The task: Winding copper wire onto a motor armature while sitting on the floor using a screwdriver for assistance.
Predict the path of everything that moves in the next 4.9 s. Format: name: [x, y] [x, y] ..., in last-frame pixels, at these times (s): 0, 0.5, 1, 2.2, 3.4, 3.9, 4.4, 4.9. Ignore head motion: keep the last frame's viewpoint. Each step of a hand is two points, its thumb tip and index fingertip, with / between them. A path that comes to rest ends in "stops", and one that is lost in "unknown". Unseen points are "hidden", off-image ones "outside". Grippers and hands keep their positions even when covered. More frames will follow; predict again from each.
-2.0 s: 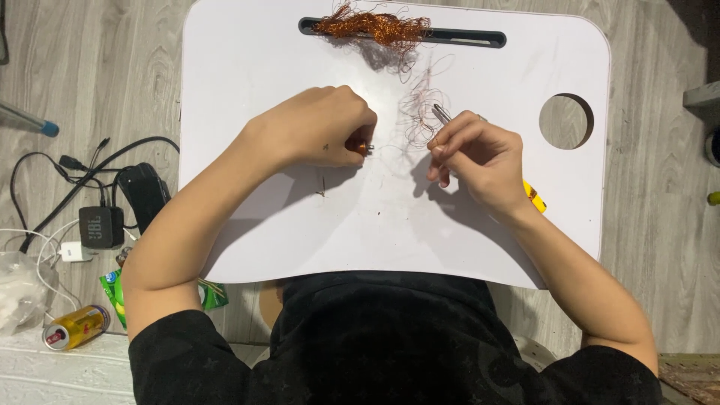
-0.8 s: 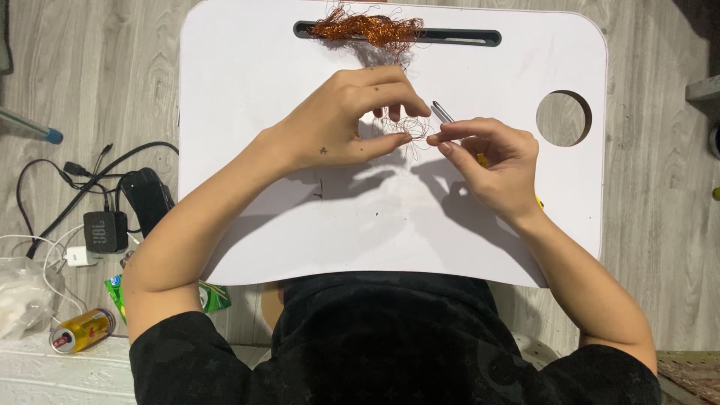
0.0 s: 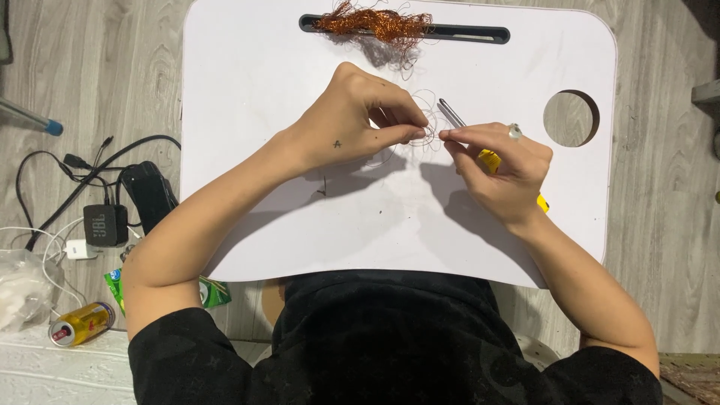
left hand: [418, 134]/[424, 128] [427, 141]/[432, 137] [423, 141]/[448, 118] [414, 124]/[428, 121] [410, 110]/[414, 104] [415, 134]/[404, 130] [419, 128]/[423, 122] [427, 140]/[430, 134]
right hand: [451, 146]/[453, 135] [449, 150]/[451, 156] [449, 146]/[453, 151] [449, 141]/[454, 145] [442, 144]/[447, 148] [460, 138]/[460, 125] [449, 142]/[459, 133] [446, 151]/[453, 149]

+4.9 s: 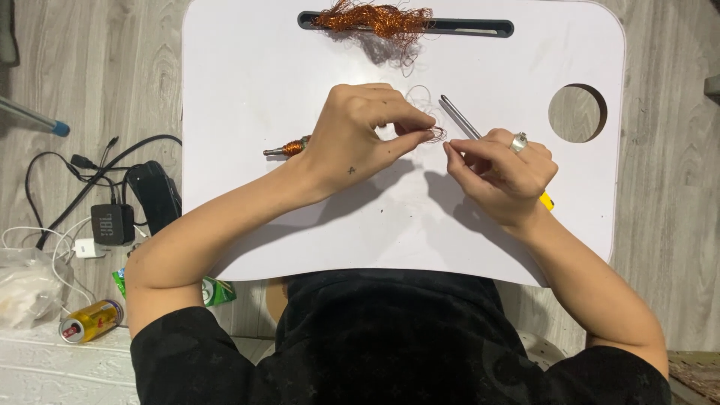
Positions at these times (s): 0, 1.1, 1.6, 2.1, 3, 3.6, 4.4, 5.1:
thin loose copper wire strand: [433, 132] [454, 157] [442, 177] [443, 178] [454, 174] [452, 170] [454, 175] [453, 163]
left hand: [428, 134]/[431, 128] [449, 162]/[453, 145] [423, 162]/[457, 131] [427, 171]/[433, 170] [436, 150]/[455, 128] [440, 159]/[451, 154] [447, 163]/[453, 146] [442, 149]/[447, 163]
right hand: [449, 145]/[455, 143] [458, 143]/[461, 153] [446, 175]/[448, 181] [447, 178]/[446, 182] [465, 172]/[460, 176] [459, 167]/[464, 173] [455, 185]/[452, 180] [472, 155]/[474, 150]

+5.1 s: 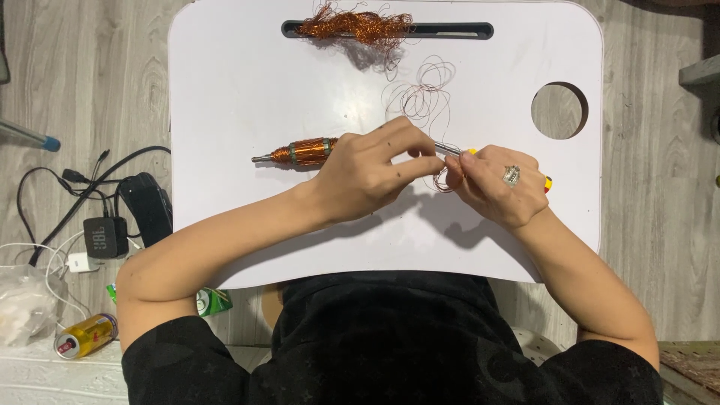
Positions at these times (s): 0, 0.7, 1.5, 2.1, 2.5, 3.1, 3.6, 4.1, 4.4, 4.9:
left hand: [427, 150]/[433, 163] [425, 133]/[424, 131] [428, 158]/[437, 148] [438, 168]/[452, 155] [424, 159]/[434, 154] [429, 155]/[422, 145] [432, 142]/[440, 113] [428, 144]/[428, 141] [434, 149]/[440, 144] [424, 151]/[430, 139]
right hand: [457, 155]/[459, 149] [447, 177]/[443, 175] [455, 156]/[454, 165] [451, 159]/[456, 164] [450, 161]/[460, 175] [447, 166]/[449, 171] [438, 174]/[441, 178] [445, 165]/[444, 170] stops

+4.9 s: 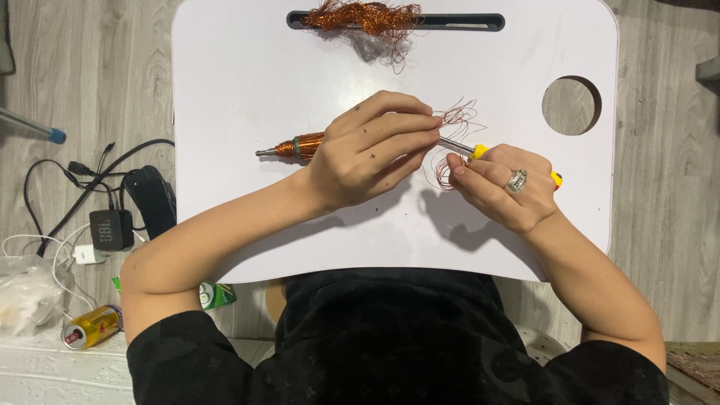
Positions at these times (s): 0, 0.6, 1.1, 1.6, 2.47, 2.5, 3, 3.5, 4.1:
thin loose copper wire strand: [446, 163] [440, 168] [435, 173] [446, 164] [448, 174] [448, 174] [442, 139] [439, 129] [437, 125]
left hand: [429, 146]/[436, 134] [422, 137]/[439, 109] [436, 144]/[449, 129] [436, 149]/[448, 152] [429, 137]/[450, 150] [429, 136]/[448, 151] [411, 120]/[420, 121] [395, 94]/[398, 96] [366, 53]/[366, 45]
right hand: [453, 155]/[454, 165] [445, 167]/[443, 171] [440, 173]/[439, 172] [462, 163]/[456, 160] [449, 175]/[446, 183] [449, 175]/[446, 183] [457, 143]/[455, 143] [451, 140]/[449, 140] [459, 141]/[453, 134]

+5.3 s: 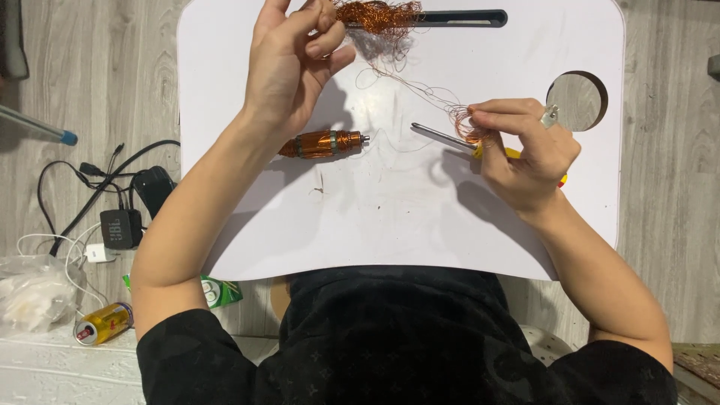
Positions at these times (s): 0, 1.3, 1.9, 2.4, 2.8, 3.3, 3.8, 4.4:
thin loose copper wire strand: [444, 109] [567, 71] [511, 98] [497, 106] [441, 32] [460, 76] [452, 108] [448, 114]
left hand: [318, 9]/outside [342, 33]/[320, 31] [364, 58]/[368, 5] [400, 98]/[406, 64] [373, 39]/[375, 37] [418, 126]/[421, 125] [408, 127]/[418, 125] [413, 130]/[419, 133]
right hand: [483, 123]/[479, 117] [575, 59]/[588, 60] [512, 93]/[521, 85] [505, 100]/[511, 93] [498, 101]/[509, 47] [445, 145]/[456, 130] [473, 133]/[470, 125] [452, 152]/[455, 146]

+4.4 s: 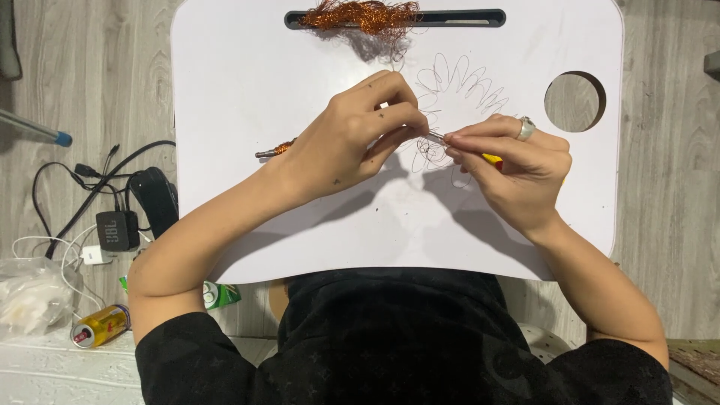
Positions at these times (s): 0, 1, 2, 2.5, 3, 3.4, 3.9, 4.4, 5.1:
thin loose copper wire strand: [448, 115] [450, 112] [461, 94] [455, 87] [446, 97] [454, 82] [445, 86] [461, 76] [449, 66]
left hand: [413, 130]/[419, 134] [423, 153]/[438, 147] [421, 141]/[427, 88] [424, 132]/[428, 95] [417, 120]/[423, 104] [417, 114]/[419, 88] [391, 92]/[387, 61] [421, 110]/[421, 83] [395, 71]/[388, 23]
right hand: [451, 152]/[454, 146] [445, 153]/[456, 147] [450, 149]/[460, 135] [448, 143]/[451, 141] [443, 152]/[450, 139] [456, 139]/[456, 142] [519, 164]/[514, 155] [456, 121]/[448, 120] [523, 83]/[518, 91]

